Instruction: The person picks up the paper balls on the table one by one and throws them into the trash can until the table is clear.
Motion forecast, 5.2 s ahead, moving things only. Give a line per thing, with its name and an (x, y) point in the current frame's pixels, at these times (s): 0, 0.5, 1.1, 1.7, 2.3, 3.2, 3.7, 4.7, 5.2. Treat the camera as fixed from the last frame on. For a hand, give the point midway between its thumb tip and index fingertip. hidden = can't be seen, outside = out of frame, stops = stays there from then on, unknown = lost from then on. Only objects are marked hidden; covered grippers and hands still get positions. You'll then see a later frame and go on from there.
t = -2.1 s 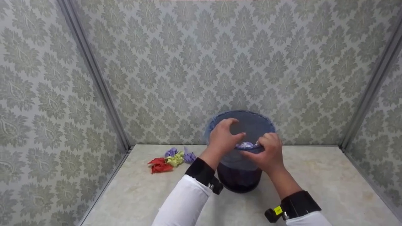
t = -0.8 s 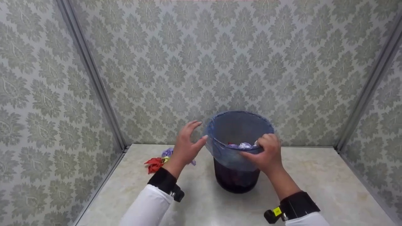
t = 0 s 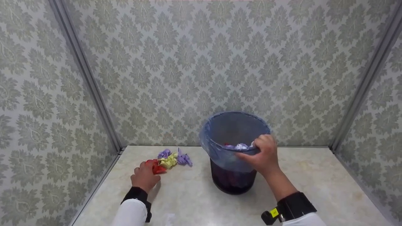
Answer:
red crumpled paper ball: (156, 167) (159, 173) (159, 177) (168, 151) (186, 127) (222, 111) (231, 121) (232, 141) (232, 141)
left hand: (154, 167) (157, 171) (156, 178) (166, 151) (184, 127) (220, 110) (229, 121) (176, 139) (167, 162)

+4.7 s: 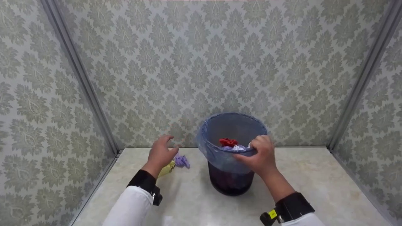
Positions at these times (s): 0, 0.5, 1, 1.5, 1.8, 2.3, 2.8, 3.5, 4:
yellow crumpled paper ball: (168, 168) (168, 168) (171, 164) (173, 166) (174, 171) (170, 182) (167, 189) (175, 137) (202, 113)
left hand: (173, 141) (165, 164) (166, 169) (169, 175) (170, 175) (165, 181) (164, 188) (173, 137) (199, 111)

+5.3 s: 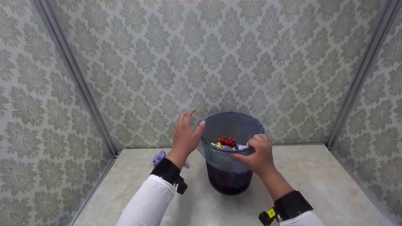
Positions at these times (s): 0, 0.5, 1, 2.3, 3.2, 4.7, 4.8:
purple crumpled paper ball: (187, 164) (187, 164) (184, 161) (171, 177) (202, 124) (227, 141) (227, 141)
left hand: (197, 116) (183, 148) (183, 160) (172, 176) (202, 121) (180, 125) (173, 131)

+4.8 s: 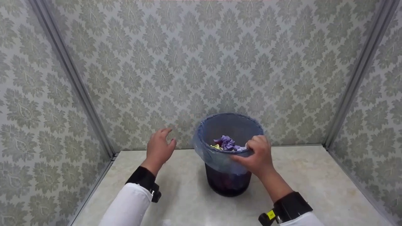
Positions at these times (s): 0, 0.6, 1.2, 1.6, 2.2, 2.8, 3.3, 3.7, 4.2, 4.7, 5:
purple crumpled paper ball: hidden (163, 159) (164, 164) (161, 176) (159, 173) (178, 122) (216, 104) (229, 116) (230, 145) stops
left hand: (171, 133) (160, 159) (161, 164) (158, 176) (156, 171) (175, 122) (212, 105) (225, 117) (228, 128) (219, 147) (217, 151)

